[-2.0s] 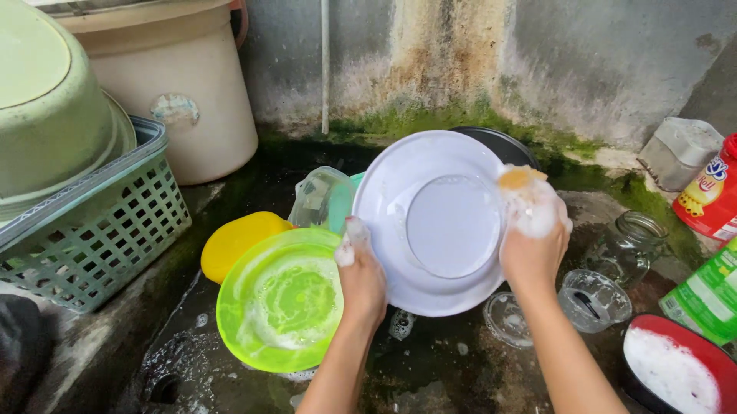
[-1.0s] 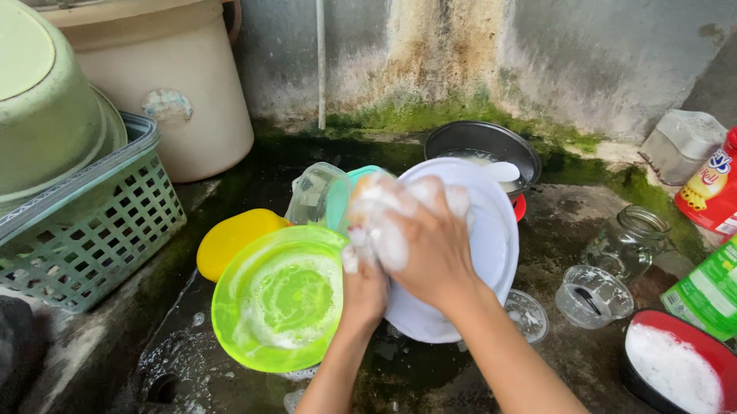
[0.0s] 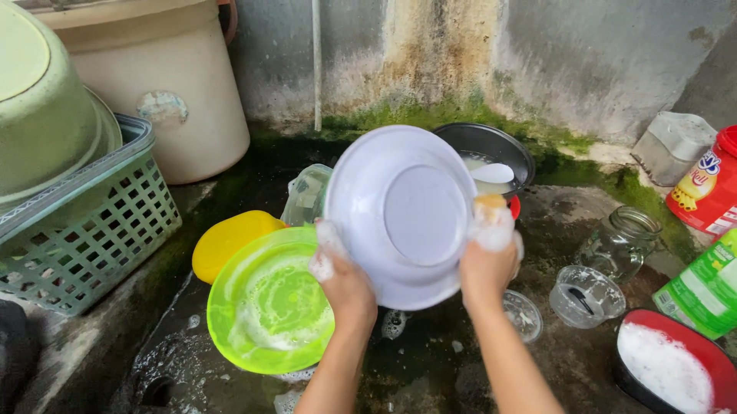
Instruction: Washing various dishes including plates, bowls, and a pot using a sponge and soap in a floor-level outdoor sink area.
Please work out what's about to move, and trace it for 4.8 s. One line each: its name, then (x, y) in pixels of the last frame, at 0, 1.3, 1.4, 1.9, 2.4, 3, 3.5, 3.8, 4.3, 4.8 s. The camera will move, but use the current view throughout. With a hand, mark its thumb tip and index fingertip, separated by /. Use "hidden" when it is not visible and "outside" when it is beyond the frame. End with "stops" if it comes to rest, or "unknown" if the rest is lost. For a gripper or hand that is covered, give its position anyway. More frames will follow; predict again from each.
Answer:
white plate with patterned brown rim: (401, 217) (425, 263) (427, 262) (399, 224) (390, 195) (386, 195) (421, 223) (434, 231) (431, 249) (403, 228)
soapy yellow sponge: (491, 212) (479, 189) (479, 186) (474, 210) (368, 244) (459, 229) (506, 185) (503, 174) (447, 172) (363, 246)
left hand: (323, 227)/(353, 234) (343, 216)/(362, 219) (343, 219)/(360, 224) (324, 234)/(345, 229) (335, 234)/(367, 230) (322, 225)/(346, 213) (357, 228)/(367, 217) (372, 229)/(382, 216) (369, 225)/(386, 226) (319, 223)/(350, 225)
right hand: (482, 225)/(493, 213) (484, 217)/(485, 183) (483, 216)/(484, 183) (457, 241)/(474, 209) (372, 297)/(371, 260) (473, 259)/(462, 247) (504, 214)/(501, 194) (506, 202)/(501, 173) (451, 203)/(439, 183) (387, 278)/(366, 260)

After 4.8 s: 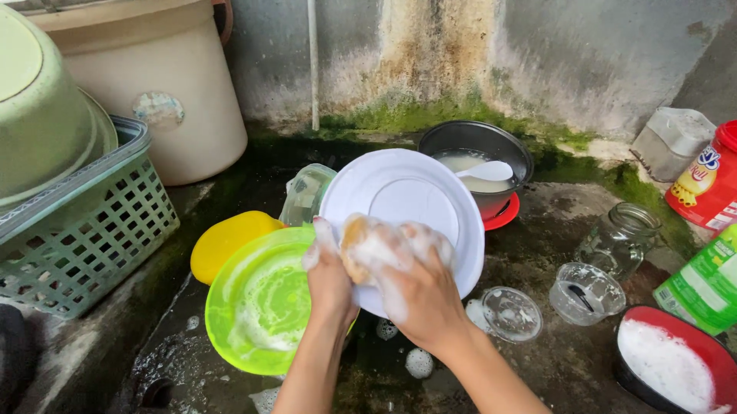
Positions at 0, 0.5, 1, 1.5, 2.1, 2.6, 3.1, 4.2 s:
white plate with patterned brown rim: (402, 228) (396, 224) (407, 236) (403, 239) (390, 227) (397, 237) (418, 248) (415, 247)
soapy yellow sponge: (362, 246) (431, 233) (442, 181) (365, 235) (390, 254) (452, 205) (462, 172) (445, 159)
left hand: (318, 223)/(349, 225) (308, 219)/(339, 218) (340, 222)/(357, 220) (321, 224)/(355, 232) (302, 229)/(336, 226) (318, 227)/(341, 240) (376, 233)/(381, 236) (391, 246)/(386, 233)
right hand: (386, 278)/(365, 260) (439, 263)/(426, 258) (455, 215)/(439, 191) (389, 266)/(370, 252) (416, 276)/(397, 262) (464, 244)/(455, 219) (470, 194)/(468, 176) (459, 188)/(447, 156)

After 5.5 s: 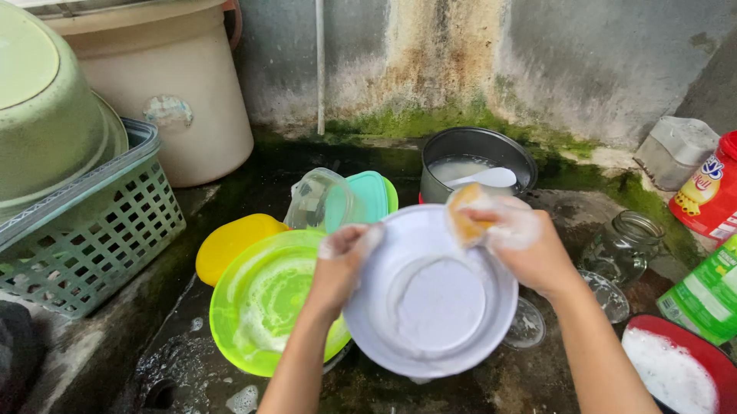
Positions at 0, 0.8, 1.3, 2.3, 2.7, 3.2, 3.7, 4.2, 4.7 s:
white plate with patterned brown rim: (430, 291) (418, 244) (406, 219) (412, 227) (388, 215) (422, 231) (440, 255) (436, 258) (409, 230)
soapy yellow sponge: (470, 213) (496, 187) (495, 204) (506, 198) (468, 229) (509, 217) (498, 184) (389, 219) (405, 232)
left hand: (380, 231)/(383, 234) (329, 234)/(346, 240) (331, 238)/(344, 227) (324, 238)/(348, 235) (319, 246)/(333, 232) (353, 227)/(368, 222) (371, 221)/(392, 224) (354, 228)/(389, 241) (327, 227)/(355, 228)
right hand: (491, 237)/(472, 214) (498, 221)/(498, 183) (491, 231)/(501, 196) (501, 229)/(512, 192) (451, 254)/(467, 228) (500, 241)/(509, 215) (500, 208)/(503, 181) (408, 251)/(395, 229) (420, 273)/(416, 245)

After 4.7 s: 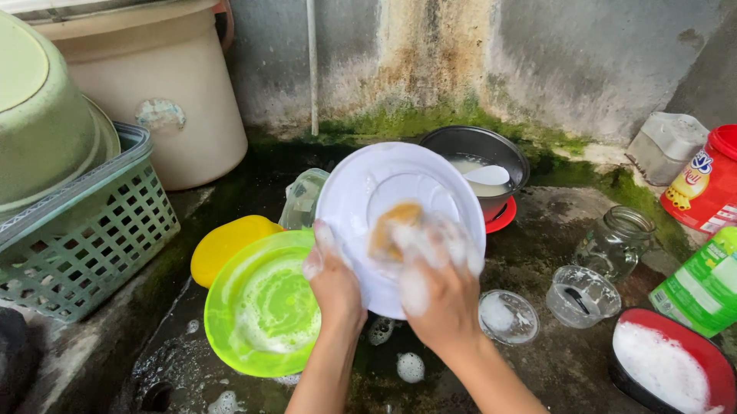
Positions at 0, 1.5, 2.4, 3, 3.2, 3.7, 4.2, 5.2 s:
white plate with patterned brown rim: (401, 229) (400, 228) (400, 236) (409, 213) (401, 200) (448, 221) (450, 219) (424, 234)
soapy yellow sponge: (396, 231) (361, 254) (484, 208) (475, 274) (484, 253) (502, 274) (514, 254) (538, 216)
left hand: (318, 227)/(347, 228) (312, 227)/(343, 228) (333, 223)/(350, 222) (354, 224)/(359, 219) (374, 228)/(361, 208) (407, 282)/(444, 269) (405, 285)/(400, 234) (351, 240)/(364, 237)
right hand: (411, 272)/(407, 244) (380, 292)/(368, 271) (475, 239)/(490, 204) (490, 234)/(471, 233) (504, 225)/(481, 224) (541, 204)/(487, 198) (507, 231)/(494, 220) (531, 222)/(542, 195)

